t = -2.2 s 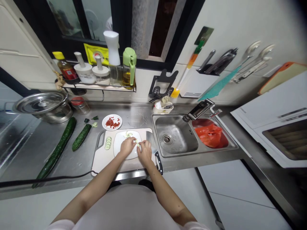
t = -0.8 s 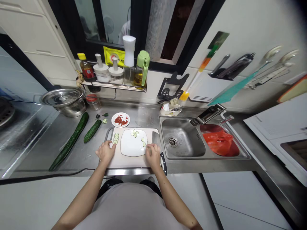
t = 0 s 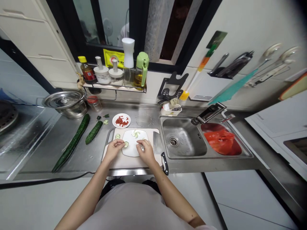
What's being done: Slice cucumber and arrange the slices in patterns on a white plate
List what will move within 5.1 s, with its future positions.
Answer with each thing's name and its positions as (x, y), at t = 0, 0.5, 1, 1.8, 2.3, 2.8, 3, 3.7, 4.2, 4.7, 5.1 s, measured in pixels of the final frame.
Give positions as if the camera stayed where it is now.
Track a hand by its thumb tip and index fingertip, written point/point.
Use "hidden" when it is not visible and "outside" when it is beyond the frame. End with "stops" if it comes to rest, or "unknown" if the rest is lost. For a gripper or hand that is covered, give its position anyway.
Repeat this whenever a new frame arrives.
thin cucumber slice: (126, 144) (130, 146) (129, 146) (129, 147) (131, 145) (132, 144) (133, 143) (137, 140) (142, 140) stops
left hand: (125, 143)/(123, 143) (130, 146)/(128, 144) (128, 143)/(129, 144) (129, 147)/(128, 140) (131, 144)/(129, 137) (131, 143)/(131, 136) (132, 143)/(132, 137) (137, 142)/(135, 140) (140, 140)/(139, 140) (141, 141)/(141, 141) (141, 142)/(141, 142)
right hand: (139, 145)/(137, 142) (133, 145)/(131, 143) (133, 144)/(131, 145) (132, 146)/(130, 147) (133, 144)/(132, 146) (135, 143)/(134, 144) (135, 143)/(134, 144) (140, 141)/(139, 142) (145, 139)/(144, 140) stops

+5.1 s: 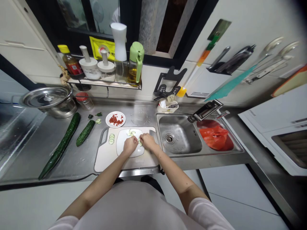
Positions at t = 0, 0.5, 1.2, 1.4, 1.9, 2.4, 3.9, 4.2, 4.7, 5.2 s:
left hand: (136, 141)/(137, 142) (139, 141)/(138, 141) (138, 141)/(137, 142) (138, 141)/(137, 142) (140, 141)/(137, 142) (139, 140)/(137, 141) (109, 144)/(108, 143) (111, 142)/(108, 142) (110, 143)/(109, 141) (111, 142)/(110, 141)

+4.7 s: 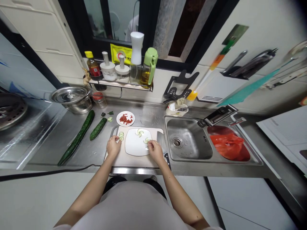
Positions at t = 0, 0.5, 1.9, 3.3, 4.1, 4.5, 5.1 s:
thin cucumber slice: (120, 139) (121, 138) (135, 144) (138, 147) stops
left hand: (119, 141)/(119, 138) (121, 139)/(120, 138) (135, 143)/(134, 138) (137, 148)/(138, 145) stops
right hand: (150, 144)/(147, 144) (149, 145)/(146, 145) (137, 144)/(136, 144) (140, 149)/(140, 152) (139, 150)/(138, 150) stops

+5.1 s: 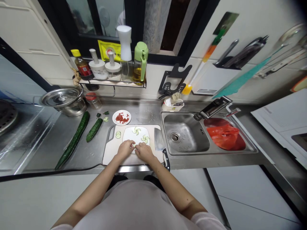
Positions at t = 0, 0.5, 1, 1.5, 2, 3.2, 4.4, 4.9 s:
thin cucumber slice: (118, 136) (118, 136) (118, 136) (118, 136) (118, 136) (119, 136) (129, 138) (129, 136)
left hand: (132, 147)/(135, 144) (133, 147)/(135, 144) (132, 146)/(135, 144) (132, 146)/(135, 145) (129, 144)/(132, 141) (120, 136)/(118, 137) (128, 138)/(127, 133) (129, 138)/(128, 130)
right hand: (136, 150)/(136, 148) (136, 149)/(136, 149) (136, 149)/(135, 149) (136, 149)/(134, 145) (136, 148)/(135, 147) (135, 143)/(134, 143) (131, 138)/(130, 139) (132, 138)/(131, 139)

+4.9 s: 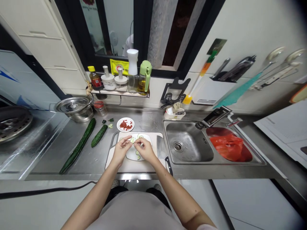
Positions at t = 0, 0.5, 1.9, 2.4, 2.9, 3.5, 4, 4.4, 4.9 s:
thin cucumber slice: (133, 141) (132, 141) (137, 154) stops
left hand: (133, 143)/(131, 136) (133, 144)/(131, 138) (135, 154)/(135, 154) stops
right hand: (135, 144)/(135, 145) (135, 143)/(135, 145) (140, 153)/(139, 153) stops

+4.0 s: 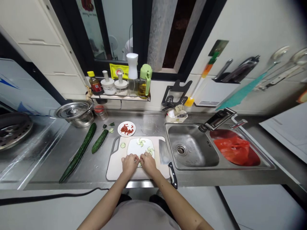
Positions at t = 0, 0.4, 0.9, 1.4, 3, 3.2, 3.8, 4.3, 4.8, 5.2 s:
thin cucumber slice: (123, 145) (123, 145) (123, 145) (123, 145) (125, 146) (130, 150) (132, 150) stops
left hand: (138, 159)/(138, 160) (137, 159)/(138, 160) (137, 159)/(137, 160) (135, 158)/(136, 157) (126, 145)/(124, 145) (130, 148)/(128, 147) (130, 146)/(130, 146) (131, 149)/(130, 144) stops
right hand: (141, 158)/(141, 160) (141, 158)/(140, 160) (143, 158)/(141, 159) (147, 156)/(145, 156) (152, 153)/(149, 153) (145, 149)/(143, 148) (136, 149)/(135, 150) (134, 150)/(133, 151) stops

